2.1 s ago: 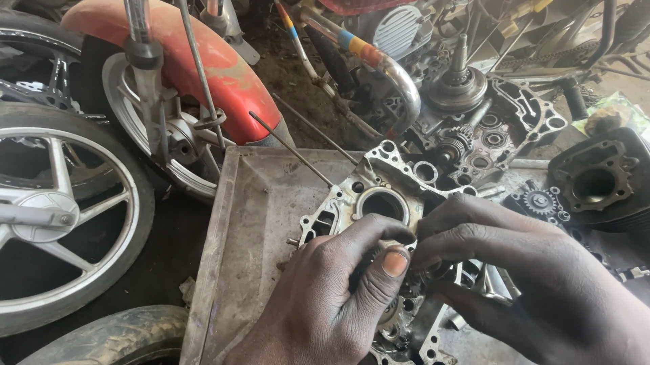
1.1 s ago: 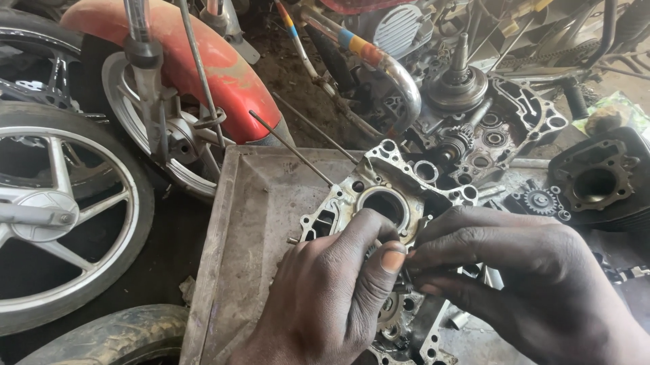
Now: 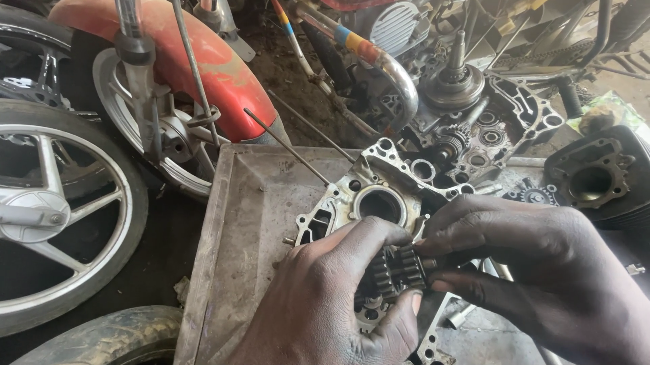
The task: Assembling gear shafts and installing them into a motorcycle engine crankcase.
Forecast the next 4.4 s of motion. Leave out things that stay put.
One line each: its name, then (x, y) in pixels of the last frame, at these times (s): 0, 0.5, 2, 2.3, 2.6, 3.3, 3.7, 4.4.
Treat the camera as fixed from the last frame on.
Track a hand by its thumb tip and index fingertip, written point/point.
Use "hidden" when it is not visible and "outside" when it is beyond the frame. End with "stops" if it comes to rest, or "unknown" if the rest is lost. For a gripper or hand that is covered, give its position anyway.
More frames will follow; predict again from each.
steel shaft with cluster of small gears: (396, 270) (369, 229) (367, 198) (366, 219) (368, 224) (368, 229) (378, 244) (381, 249)
aluminium crankcase half with two long studs: (390, 241) (390, 241) (390, 241) (390, 241) (390, 241) (388, 240) (381, 242) (392, 254)
left hand: (411, 303)/(406, 244) (400, 251)/(395, 199) (304, 193)/(323, 176) (317, 188)/(327, 229) (318, 187)/(325, 221) (337, 181)/(341, 210) (374, 175)/(368, 207) (353, 161)/(380, 207)
right hand: (431, 286)/(412, 260) (418, 282)/(414, 228) (429, 249)/(419, 223) (440, 227)/(419, 226) (451, 192)/(436, 200) (373, 155)/(384, 182) (334, 178)/(362, 215) (366, 210)/(380, 245)

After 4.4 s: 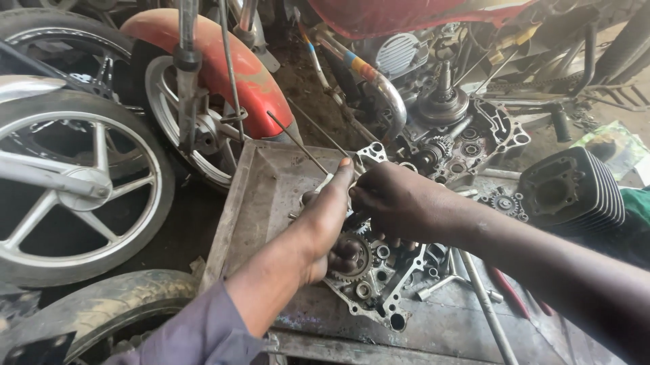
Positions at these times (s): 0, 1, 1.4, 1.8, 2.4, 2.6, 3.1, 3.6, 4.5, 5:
steel shaft with cluster of small gears: (360, 222) (336, 219) (339, 219) (350, 217) (350, 215) (349, 215) (351, 211) (349, 214) (376, 206) (377, 202)
left hand: (343, 155)/(365, 195) (339, 175)/(362, 199) (330, 171)/(361, 200) (293, 176)/(324, 179) (296, 187)/(343, 195) (309, 192)/(330, 189) (331, 177)/(339, 191) (335, 166)/(337, 195) (351, 188)/(353, 210) (366, 210)/(358, 207)
right hand: (350, 192)/(359, 219) (340, 209)/(350, 224) (348, 216)/(356, 222) (365, 214)/(358, 209) (375, 212)/(366, 209) (367, 207)/(355, 202) (354, 214)/(345, 223) (348, 220)/(361, 235) (364, 222)/(356, 209) (368, 212)/(351, 195)

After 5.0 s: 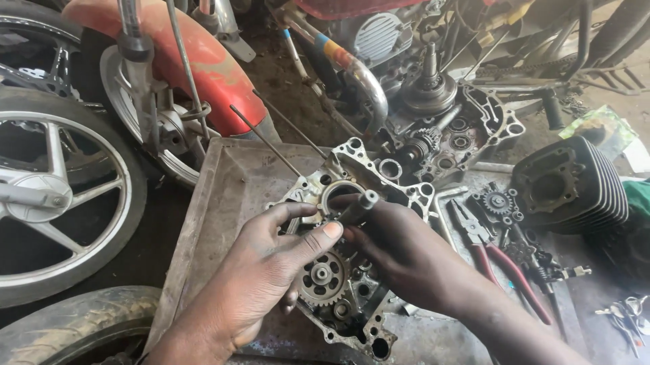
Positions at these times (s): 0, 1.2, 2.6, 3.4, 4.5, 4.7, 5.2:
steel shaft with cluster of small gears: (350, 215) (334, 230) (318, 222) (303, 222) stops
left hand: (338, 226)/(331, 220) (333, 206)/(324, 196) (302, 187)/(291, 231) (327, 209)/(307, 197) (331, 218)/(308, 235) (333, 218)/(313, 235) (314, 212)/(305, 225)
right hand: (338, 231)/(320, 207) (340, 244)/(331, 192) (344, 199)/(328, 205) (385, 203)/(314, 210) (388, 205)/(333, 211) (386, 210)/(337, 214) (387, 215)/(337, 212)

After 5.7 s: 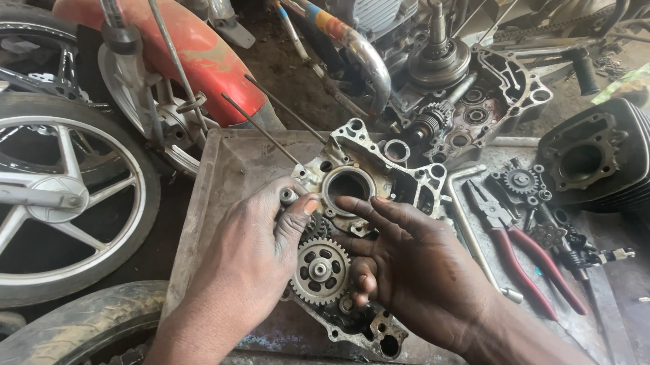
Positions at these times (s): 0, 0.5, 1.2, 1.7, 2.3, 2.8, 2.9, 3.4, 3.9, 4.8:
steel shaft with cluster of small gears: (304, 215) (307, 213) (316, 215) (312, 218) (314, 225) (310, 226) (313, 224) (312, 224) (308, 227) (310, 190)
large steel gear with holes on a shaft: (320, 270) (320, 270) (320, 270) (320, 270) (320, 270) (320, 270) (320, 270) (316, 268) (316, 271) (331, 262)
left hand: (311, 196)/(309, 209) (319, 203)/(312, 212) (343, 215)/(324, 220) (321, 230)/(329, 222) (321, 236)/(330, 181) (345, 234)/(300, 222) (325, 243)/(320, 205) (312, 230)/(327, 212) (305, 230)/(326, 205) (301, 237)/(293, 257)
right hand: (374, 202)/(331, 200) (359, 217)/(322, 217) (384, 202)/(364, 205) (374, 239)/(372, 212) (383, 220)/(377, 204) (383, 220)/(379, 201) (375, 233)/(367, 204) (297, 310)/(323, 271) (308, 309)/(316, 265) (347, 260)/(320, 250)

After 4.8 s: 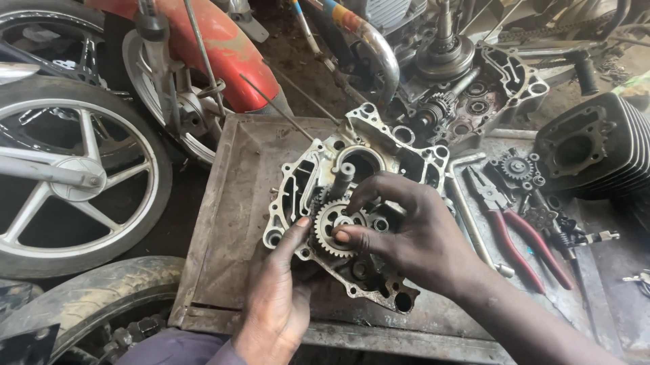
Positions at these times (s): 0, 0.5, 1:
aluminium crankcase half with two long studs: (357, 203) (354, 191) (354, 186)
large steel gear with holes on a shaft: (341, 226) (334, 206) (328, 200)
left hand: (316, 202)/(307, 222) (321, 205)/(310, 190) (315, 204)/(306, 183)
right hand: (356, 220)/(332, 214) (367, 204)/(330, 185) (393, 190)/(364, 161)

